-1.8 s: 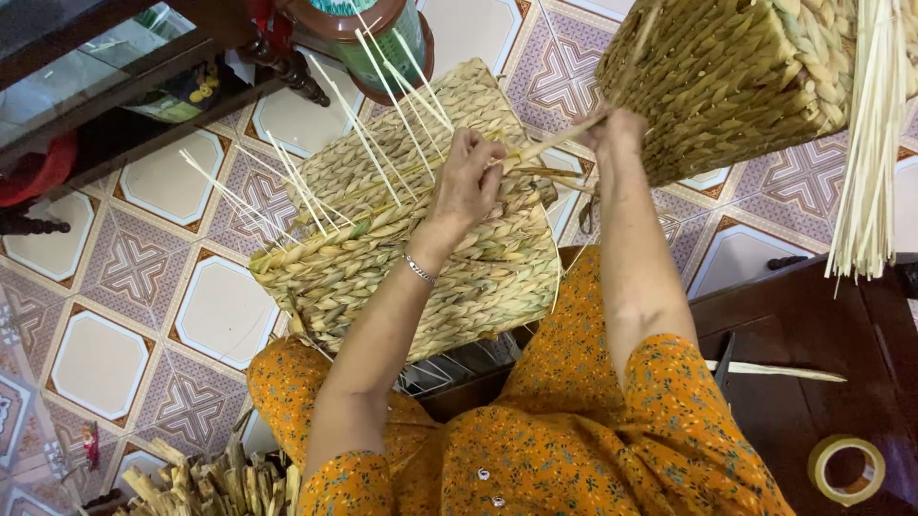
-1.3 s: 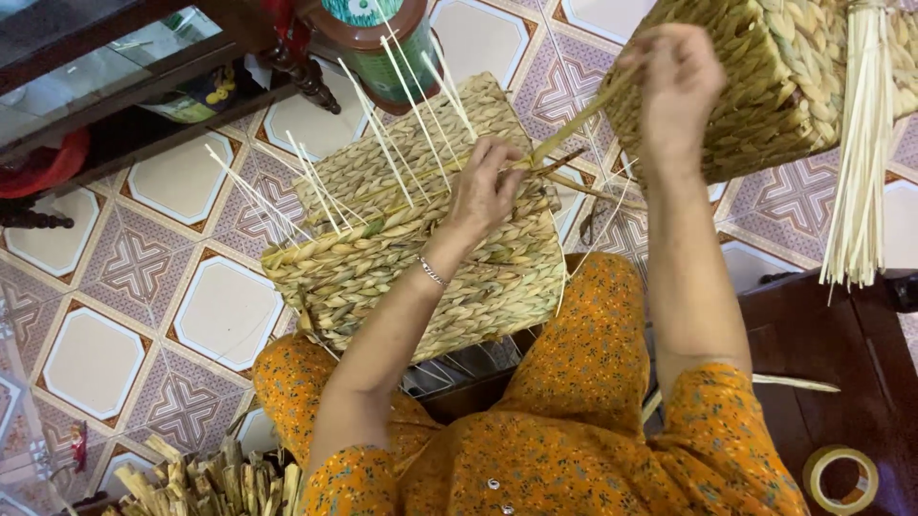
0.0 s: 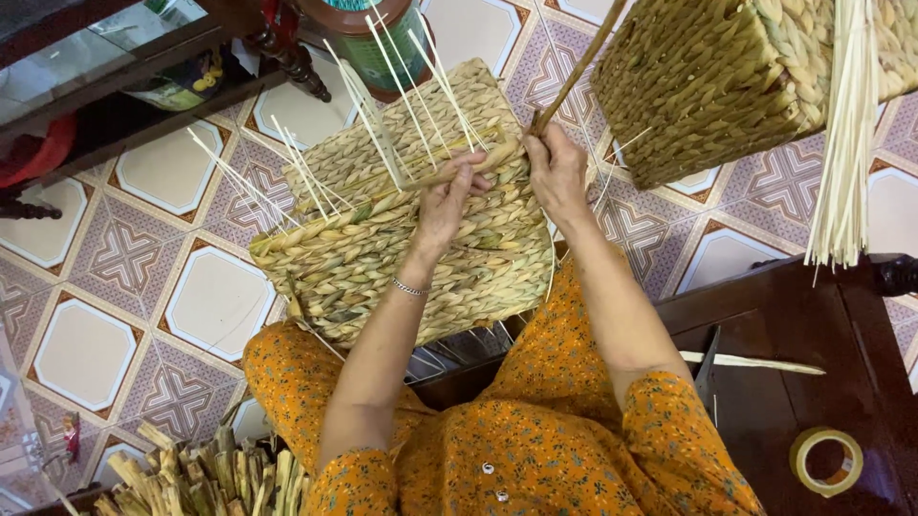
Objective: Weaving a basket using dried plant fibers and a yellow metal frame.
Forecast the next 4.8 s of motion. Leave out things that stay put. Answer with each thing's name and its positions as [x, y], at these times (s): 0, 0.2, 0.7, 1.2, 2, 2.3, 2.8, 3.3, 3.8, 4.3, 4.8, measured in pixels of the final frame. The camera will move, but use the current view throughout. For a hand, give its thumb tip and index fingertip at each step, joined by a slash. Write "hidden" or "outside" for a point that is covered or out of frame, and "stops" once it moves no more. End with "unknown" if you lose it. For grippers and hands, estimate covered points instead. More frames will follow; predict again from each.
partly woven basket with white spokes: [409, 244] [407, 242] [407, 247] [409, 249] [409, 257] [410, 258] [408, 258] [404, 250] [404, 249] [398, 244] [391, 257]
dried plant fiber strand: [456, 171] [433, 197] [497, 258] [511, 267] [511, 267] [511, 267] [511, 267] [511, 267] [511, 267] [492, 192] [465, 260]
left hand: [468, 165]/[484, 160] [482, 180]/[494, 166] [509, 170]/[510, 148] [479, 144]/[498, 139] [468, 172]/[455, 173] [468, 176]/[450, 173] [487, 173]/[467, 171] [513, 133]/[509, 123] [507, 120]/[510, 109] [486, 211]/[497, 194] [443, 169]/[441, 166]
right hand: [526, 139]/[523, 142] [530, 130]/[526, 131] [525, 137]/[521, 138] [517, 142]/[509, 165] [514, 139]/[506, 158] [516, 141]/[504, 156] [511, 139]/[506, 151] [515, 142]/[512, 143] [506, 175]/[510, 146] [509, 138]/[514, 130] [492, 162]/[483, 149]

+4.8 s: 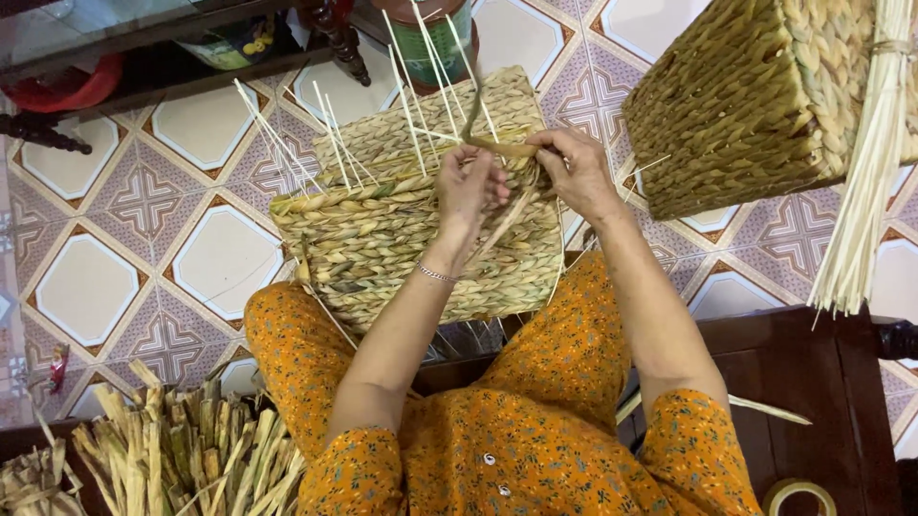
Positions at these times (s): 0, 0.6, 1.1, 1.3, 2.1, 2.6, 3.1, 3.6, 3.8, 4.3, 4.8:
dried plant fiber strand: [505, 222] [505, 222] [509, 259] [508, 262] [508, 250] [491, 185] [507, 191] [497, 207] [495, 207] [489, 207] [460, 157]
left hand: [486, 153]/[483, 150] [509, 162]/[505, 162] [542, 193]/[532, 194] [547, 205]/[536, 204] [498, 206]/[491, 186] [483, 153]/[485, 148] [501, 171]/[499, 179] [460, 179]/[458, 171] [463, 203]/[469, 193] [449, 206]/[439, 210] [433, 182]/[445, 163]
right hand: [535, 154]/[529, 139] [545, 147]/[537, 140] [541, 149]/[535, 143] [528, 147]/[527, 145] [523, 135]/[535, 93] [522, 179]/[513, 165] [521, 162]/[519, 161] [513, 175]/[516, 167] [509, 155]/[515, 159] [505, 167]/[494, 162] [508, 175]/[502, 165]

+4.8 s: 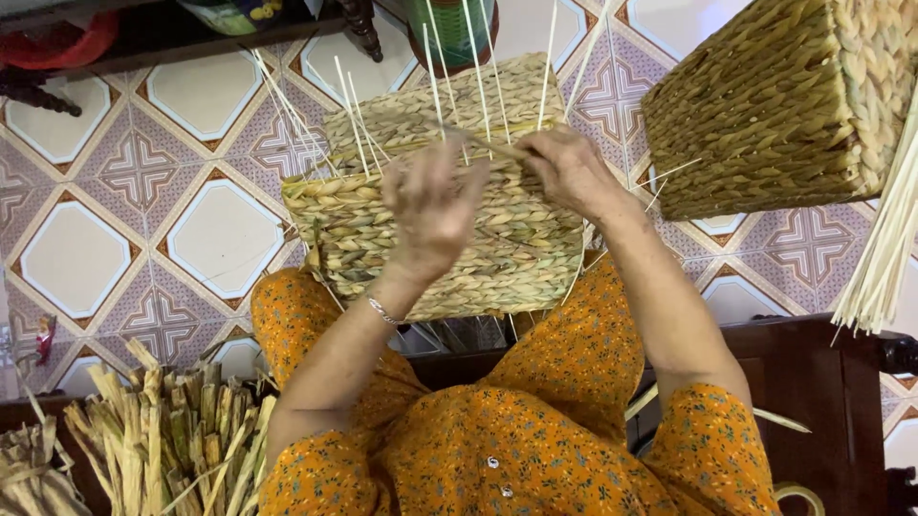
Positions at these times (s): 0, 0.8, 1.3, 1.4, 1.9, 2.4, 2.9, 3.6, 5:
dried plant fiber strand: [485, 145] [468, 148] [488, 160] [487, 164] [490, 173] [483, 177] [500, 183] [469, 226] [483, 185]
left hand: [455, 169]/[471, 150] [509, 193]/[513, 187] [468, 185]/[466, 156] [463, 181]/[468, 157] [458, 206]/[476, 184] [475, 151]/[465, 121] [485, 177]/[498, 174] [455, 184]/[447, 156] [482, 197]/[487, 197]
right hand: [528, 167]/[522, 156] [522, 143]/[519, 150] [523, 148]/[528, 151] [523, 149]/[529, 156] [515, 141]/[527, 128] [510, 174]/[505, 166] [507, 153]/[504, 152] [505, 169]/[510, 162] [485, 158]/[486, 154]

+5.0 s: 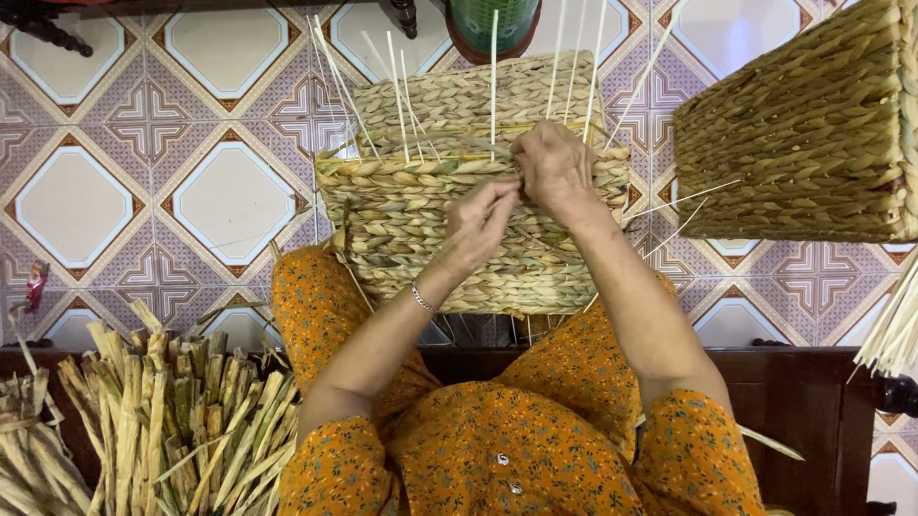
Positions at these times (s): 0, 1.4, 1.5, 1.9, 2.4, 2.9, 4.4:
dried plant fiber strand: [514, 179] [490, 149] [494, 147] [485, 149] [485, 165] [487, 166] [479, 178]
left hand: [509, 192]/[513, 192] [488, 155]/[488, 119] [481, 144]/[488, 107] [487, 178]/[488, 180] [481, 160]/[482, 150] [474, 169]/[474, 172] [462, 179]/[474, 171]
right hand: [519, 153]/[521, 149] [511, 168]/[505, 161] [513, 161]/[508, 155] [509, 154]/[507, 147] [496, 173]/[503, 164] [495, 150]/[509, 134] [494, 178]/[484, 159]

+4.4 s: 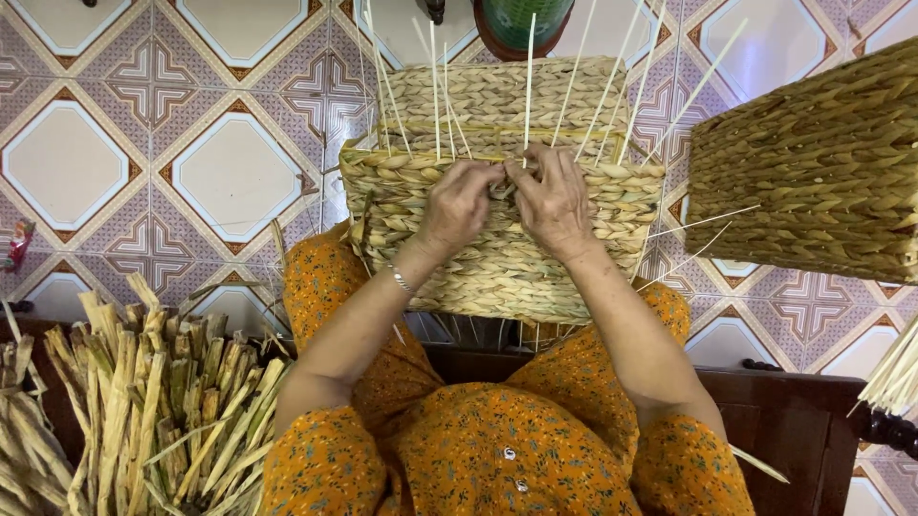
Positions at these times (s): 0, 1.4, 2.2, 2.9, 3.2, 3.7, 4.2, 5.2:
partly woven basket with white spokes: [499, 212] [491, 207] [490, 210] [497, 209] [519, 227] [539, 263] [516, 257] [659, 425]
dried plant fiber strand: [502, 179] [494, 162] [495, 162] hidden hidden hidden hidden hidden
left hand: [484, 179]/[497, 172] [499, 157]/[506, 159] [504, 167]/[512, 161] [532, 107]/[529, 133] [523, 185]/[514, 181] [412, 214]/[408, 189] [407, 240]/[361, 207] [416, 300]/[397, 254]
right hand: [517, 181]/[510, 161] [506, 178]/[512, 169] [514, 170]/[508, 162] [624, 197]/[630, 189] [668, 244]/[677, 238] [650, 247]/[666, 235] [622, 255]/[642, 251] [741, 346]/[740, 324]

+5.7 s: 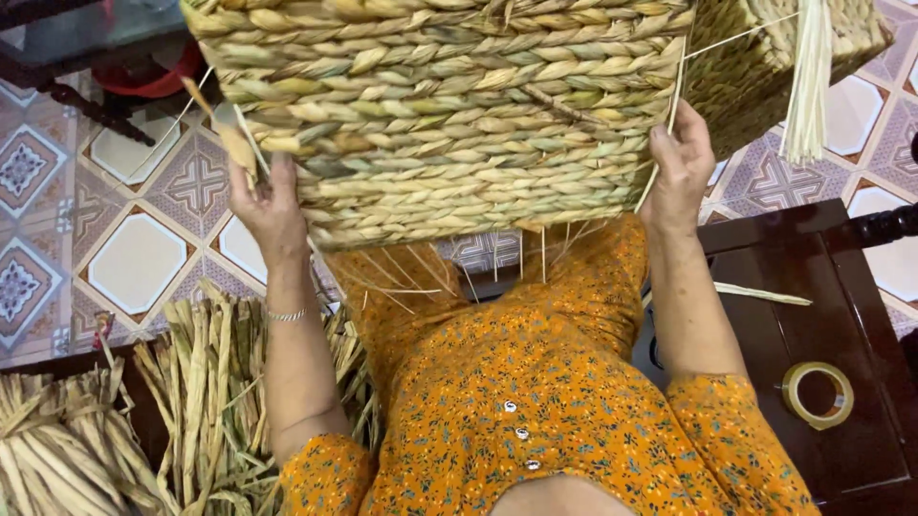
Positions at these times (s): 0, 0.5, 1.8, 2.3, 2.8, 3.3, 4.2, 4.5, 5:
partly woven basket with white spokes: [452, 107] [463, 114] [433, 134] stops
black scissors: [656, 351] [656, 351] [656, 351] [656, 351] [656, 351] [656, 351] [684, 342] [688, 339] [636, 335]
left hand: [285, 149]/[265, 129] [356, 163]/[340, 142] [491, 297]/[494, 265] [472, 267]/[473, 258] [464, 267]/[475, 251] [472, 259]/[475, 254] [464, 267]/[469, 268] [509, 267]/[515, 262] [515, 253]/[519, 239]
right hand: [658, 130]/[672, 95] [608, 131]/[614, 96] [570, 184]/[607, 146] [505, 243]/[515, 250] [492, 216]/[501, 237] [485, 243]/[495, 244] [662, 377]/[684, 364] [671, 361]/[705, 349] [633, 337]/[653, 306]

